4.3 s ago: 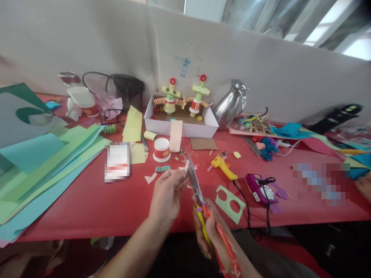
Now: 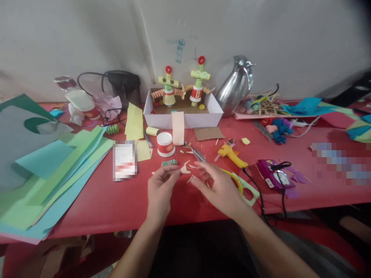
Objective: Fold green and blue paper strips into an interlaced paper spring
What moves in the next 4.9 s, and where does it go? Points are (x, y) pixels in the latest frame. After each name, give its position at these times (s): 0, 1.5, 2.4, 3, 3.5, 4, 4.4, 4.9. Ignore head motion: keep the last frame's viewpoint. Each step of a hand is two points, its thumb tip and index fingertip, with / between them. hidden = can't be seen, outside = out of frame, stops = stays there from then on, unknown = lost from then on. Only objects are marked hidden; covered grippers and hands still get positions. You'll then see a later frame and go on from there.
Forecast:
green and blue paper spring: (169, 163) (181, 153) hidden hidden hidden (167, 159) (167, 159) (172, 161)
small peach paper cutout: (184, 169) (187, 153) (184, 156) (183, 146) (189, 136) (197, 142) (180, 144) (182, 154)
left hand: (181, 171)/(178, 168) (183, 157)/(183, 152) (183, 158)/(184, 158) (182, 148)/(180, 149) (188, 140)/(186, 139) (196, 145)/(196, 143) (182, 146)/(180, 147) (185, 163)/(189, 164)
right hand: (194, 178)/(194, 166) (187, 152)/(188, 153) (186, 159)/(185, 155) (216, 186)/(215, 171) unknown

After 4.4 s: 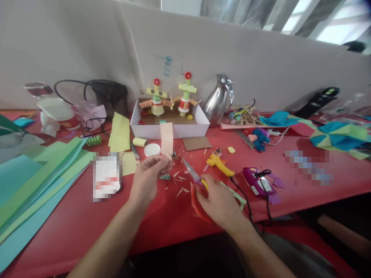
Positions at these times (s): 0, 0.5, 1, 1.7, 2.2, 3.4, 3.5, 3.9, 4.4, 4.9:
red and yellow handled scissors: (199, 181) (189, 183) stops
yellow hot glue gun: (217, 162) (217, 162) (217, 162) (217, 162) (217, 162) (217, 162) (217, 162) (216, 162) (210, 171) (201, 174)
green and blue paper spring: (165, 177) (165, 177) (166, 177) (172, 169) (173, 170) (160, 162) (159, 162) (162, 166) (164, 165) (166, 167)
small peach paper cutout: (169, 158) (172, 168) (183, 168) (175, 166) (176, 167) (166, 178) stops
left hand: (171, 160)/(169, 161) (175, 178)/(179, 178) (167, 182)/(172, 172) (175, 174)/(175, 165) (176, 174)/(177, 168) (160, 165)/(161, 157) (158, 163)/(159, 156) (163, 168)/(163, 160) (166, 169)/(163, 163) (167, 171)/(164, 165)
right hand: (200, 189)/(201, 180) (178, 173)/(171, 165) (184, 168)/(183, 165) (176, 164)/(176, 163) (177, 165)/(177, 163) (179, 171)/(173, 164) (194, 168)/(189, 161) (221, 169)/(221, 163) (206, 178)/(206, 191) (194, 181)/(197, 192)

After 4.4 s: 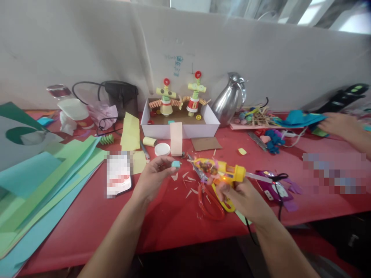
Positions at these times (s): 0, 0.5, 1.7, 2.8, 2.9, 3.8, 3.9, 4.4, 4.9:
yellow hot glue gun: (225, 172) (214, 174) (219, 174) (226, 165) stops
green and blue paper spring: (176, 164) (177, 166) (175, 164) (168, 163) (169, 163) (167, 161) (168, 164) (171, 164) (171, 163)
small peach paper cutout: (175, 177) (175, 177) (175, 177) (175, 177) (175, 177) (177, 173) (178, 168) (178, 161) (176, 161)
left hand: (176, 168)/(174, 162) (178, 170)/(175, 164) (176, 169)/(172, 162) (170, 166)/(165, 160) (169, 167)/(166, 160) (167, 166)/(163, 159) (168, 167)/(164, 160) (173, 167)/(170, 161) (174, 167)/(171, 162)
right hand: (220, 179)/(218, 193) (206, 181)/(209, 193) (211, 179)/(212, 183) (182, 173)/(178, 176) (182, 173)/(176, 175) (179, 173)/(177, 175) (179, 167)/(178, 168) (180, 160)/(181, 160) (176, 160)/(179, 162)

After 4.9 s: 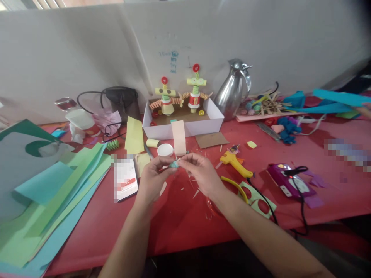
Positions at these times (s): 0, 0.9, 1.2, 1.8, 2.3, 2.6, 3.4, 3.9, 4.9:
right hand: (178, 161)/(182, 162) (179, 162)/(182, 163) (180, 161)/(185, 162) (189, 155)/(185, 161) (180, 164)/(183, 164) (181, 165)/(183, 166) (183, 162)/(183, 163) (182, 163)/(183, 163) (187, 161)/(182, 157)

